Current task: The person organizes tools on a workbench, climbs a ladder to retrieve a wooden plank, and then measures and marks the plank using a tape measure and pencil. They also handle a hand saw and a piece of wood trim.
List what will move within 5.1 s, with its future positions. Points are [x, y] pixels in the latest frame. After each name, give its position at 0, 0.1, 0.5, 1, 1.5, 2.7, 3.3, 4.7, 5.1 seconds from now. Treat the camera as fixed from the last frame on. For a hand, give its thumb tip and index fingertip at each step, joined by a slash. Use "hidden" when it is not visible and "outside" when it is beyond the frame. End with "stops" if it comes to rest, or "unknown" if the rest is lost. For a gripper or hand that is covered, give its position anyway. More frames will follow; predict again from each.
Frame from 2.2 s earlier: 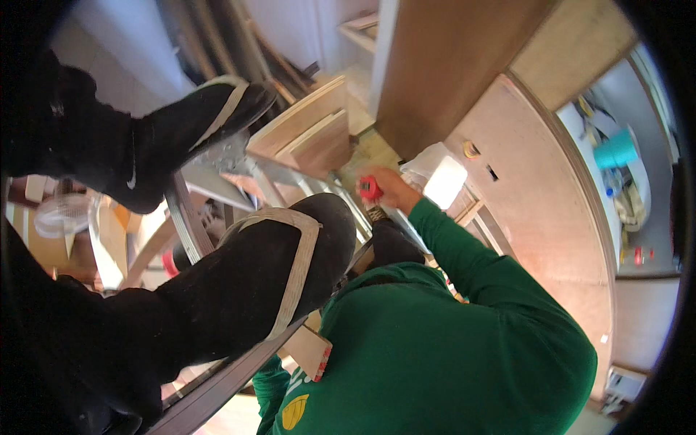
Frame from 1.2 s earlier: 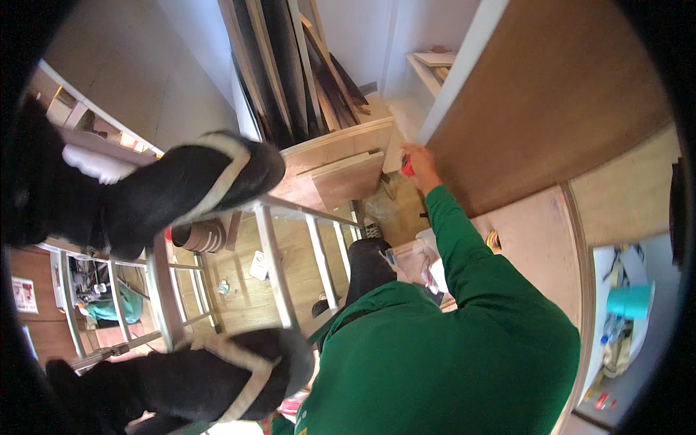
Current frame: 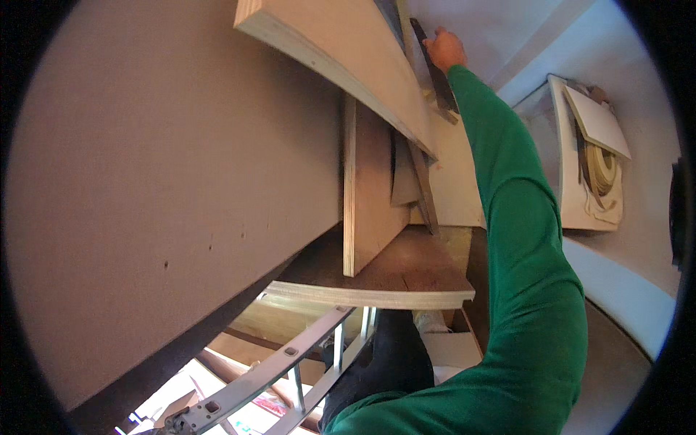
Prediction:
red tape measure: hidden hidden [454, 59] [549, 178] hidden hidden hidden [142, 428] [143, 426]
hand saw with wooden handle: [437, 76] [437, 73] [452, 86] [525, 133] hidden hidden outside [224, 415] [235, 419]
short plywood strip: hidden hidden hidden hidden hidden outside [225, 420] hidden outside
left hand: [242, 390]/[246, 390] [242, 390]/[246, 390] [243, 402]/[247, 402] outside outside outside [219, 433]/[230, 424] [219, 427]/[232, 433] [227, 431]/[234, 431]
right hand: [426, 40]/[439, 35] [422, 36]/[433, 31] [451, 54]/[457, 48] [570, 120]/[573, 111] unknown

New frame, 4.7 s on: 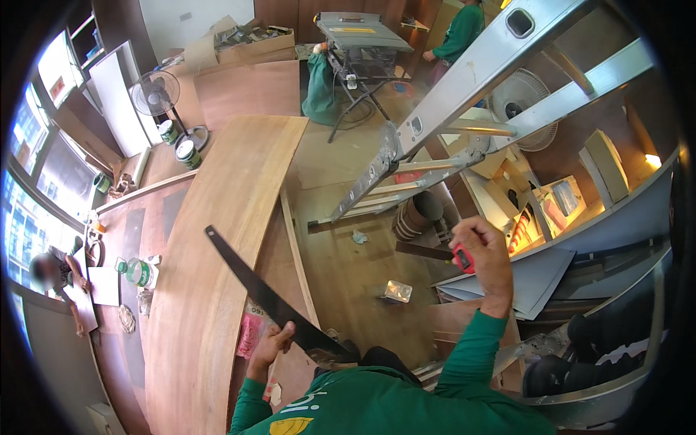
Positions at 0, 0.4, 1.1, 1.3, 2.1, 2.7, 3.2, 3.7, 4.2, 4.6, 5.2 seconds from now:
red tape measure: [463, 259] [461, 259] [466, 264] [473, 265] [370, 265] [325, 257] [312, 221] [302, 190] [339, 193] [329, 186] [341, 204]
hand saw with wooden handle: [281, 311] [264, 322] [248, 346] [240, 343] [231, 316] [264, 360] [222, 306] [224, 230] [216, 253] [212, 253] [216, 223]
short plywood strip: hidden [254, 372] [254, 393] [253, 392] [265, 338] [281, 379] [235, 330] [217, 253] [209, 269] [197, 278] [199, 243]
left hand: [292, 323]/[287, 345] [268, 329]/[274, 340] [261, 349]/[267, 359] [252, 348]/[259, 353] [243, 317]/[258, 324] [254, 363]/[262, 365] [215, 311]/[223, 316] [210, 237]/[221, 245] [205, 258]/[217, 265] [191, 270]/[205, 276] [196, 230]/[210, 238]
right hand: [459, 229]/[456, 236] [461, 230]/[458, 236] [469, 233]/[464, 236] [474, 236]/[470, 239] [359, 253]/[356, 253] [307, 258]/[318, 260] [303, 242]/[313, 245] [295, 189]/[306, 193] [326, 188]/[334, 193] [319, 182]/[323, 184] [334, 194]/[337, 199]

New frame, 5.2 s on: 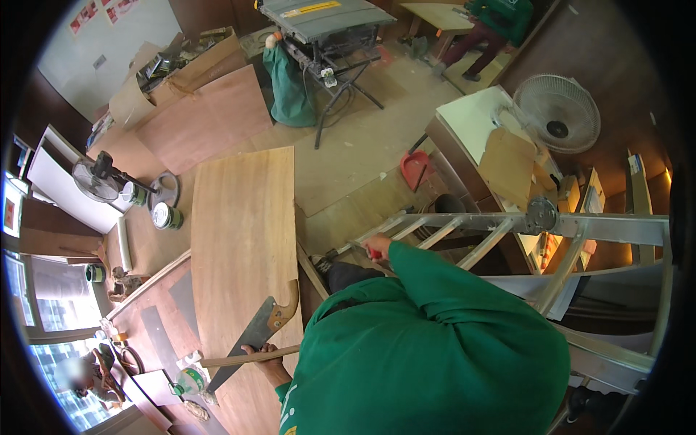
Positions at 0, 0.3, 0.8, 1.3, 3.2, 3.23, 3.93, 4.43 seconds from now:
red tape measure: [374, 252] [436, 158] [505, 99] [500, 92] [497, 98] [494, 97] [380, 197] [334, 222]
hand saw with wooden handle: [257, 333] [261, 339] [280, 334] [278, 331] [286, 321] stops
short plywood strip: [250, 357] [256, 361] [274, 353] [273, 346] [279, 328] [279, 330] [289, 338] [363, 389]
left hand: [240, 346]/[256, 345] [245, 351]/[260, 350] [264, 349]/[279, 347] [266, 341]/[281, 340] [279, 321]/[287, 325] [279, 323]/[288, 327] [306, 340]/[312, 344] [375, 380]/[381, 388]
right hand: [363, 242]/[367, 247] [424, 137]/[426, 144] [486, 87]/[490, 78] [485, 85]/[490, 73] [480, 91]/[486, 75] [477, 88]/[483, 74] [366, 201]/[374, 200] [288, 259]/[283, 251]

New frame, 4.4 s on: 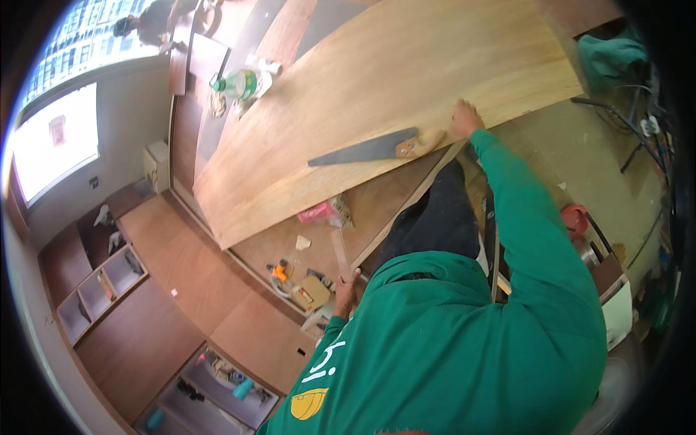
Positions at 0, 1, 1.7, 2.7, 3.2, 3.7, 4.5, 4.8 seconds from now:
red tape measure: [521, 179] [429, 88] stops
hand saw with wooden handle: [378, 148] [378, 148] [378, 148] [367, 168] [350, 202] [363, 221] [401, 204] [428, 214]
short plywood strip: [341, 259] [328, 249] [355, 237] [289, 258] [299, 300] [319, 293] [340, 261] [346, 247]
left hand: [357, 270]/[349, 273] [340, 251]/[323, 239] [349, 249]/[358, 245] [298, 274]/[293, 270] [302, 301]/[310, 296] [321, 297]/[326, 290] [336, 266]/[336, 260] [336, 245]/[338, 241]
right hand: [454, 121]/[459, 109] [416, 220]/[427, 203] [357, 231]/[361, 233] [407, 183]/[405, 175] [396, 219]/[392, 214] [390, 239]/[392, 237] [427, 232]/[429, 230] [449, 246]/[450, 245]

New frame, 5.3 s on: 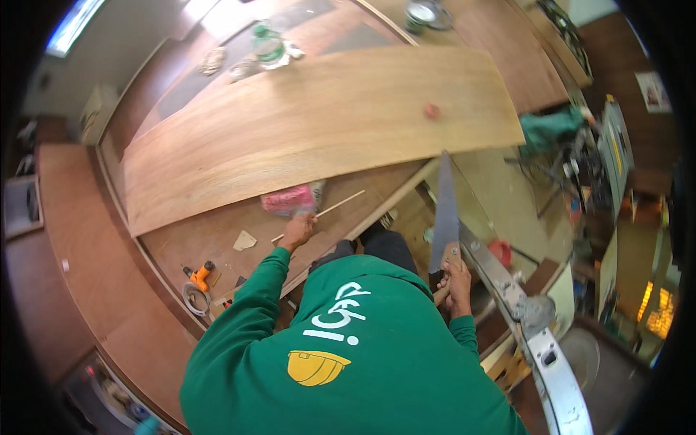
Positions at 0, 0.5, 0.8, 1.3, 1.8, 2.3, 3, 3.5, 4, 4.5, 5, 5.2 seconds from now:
hand saw with wooden handle: [446, 226] [448, 254] [463, 240] [447, 219] [451, 210] [441, 221] [416, 243] [388, 238] [395, 221] [384, 225] [379, 221] [392, 209]
short plywood strip: [319, 215] [369, 211] [397, 201] [407, 187] [410, 185] [415, 183] [419, 185] [418, 191] [414, 196] [421, 197] stops
left hand: [316, 219]/[315, 218] [367, 205]/[365, 203] [396, 195]/[394, 192] [396, 180]/[393, 174] [398, 181]/[393, 175] [403, 185]/[400, 174] [403, 191]/[405, 174] [407, 186]/[412, 172] [415, 187]/[414, 179] [420, 187]/[418, 181] stops
right hand: [447, 264]/[449, 257] [436, 305]/[436, 300] [439, 287]/[440, 284] [421, 259]/[424, 256] [425, 236]/[430, 236] [418, 245]/[427, 244] [396, 257]/[410, 255] [372, 247]/[386, 247] [373, 242]/[388, 241] [357, 247]/[371, 247] [352, 243]/[368, 242] [372, 227]/[385, 227]

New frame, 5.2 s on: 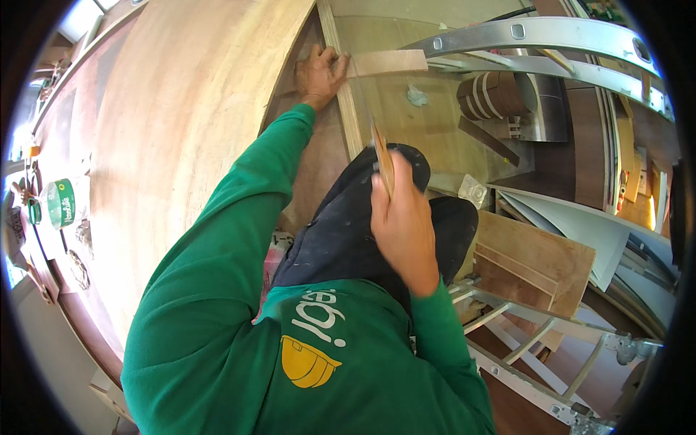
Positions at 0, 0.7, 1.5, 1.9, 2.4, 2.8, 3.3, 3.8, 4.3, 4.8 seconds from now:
hand saw with wooden handle: [372, 120] [368, 62] [374, 145] [360, 51] [359, 51] [369, 130] [375, 144] [384, 150] [368, 125] [368, 96]
right hand: [380, 186]/[395, 158] [372, 107]/[387, 94] [382, 218]/[398, 187] [364, 99]/[378, 89] [367, 99]/[380, 89] [379, 194]/[393, 170] [387, 215]/[402, 189] [400, 220]/[415, 190] [385, 180]/[397, 161] [381, 156]/[394, 144]

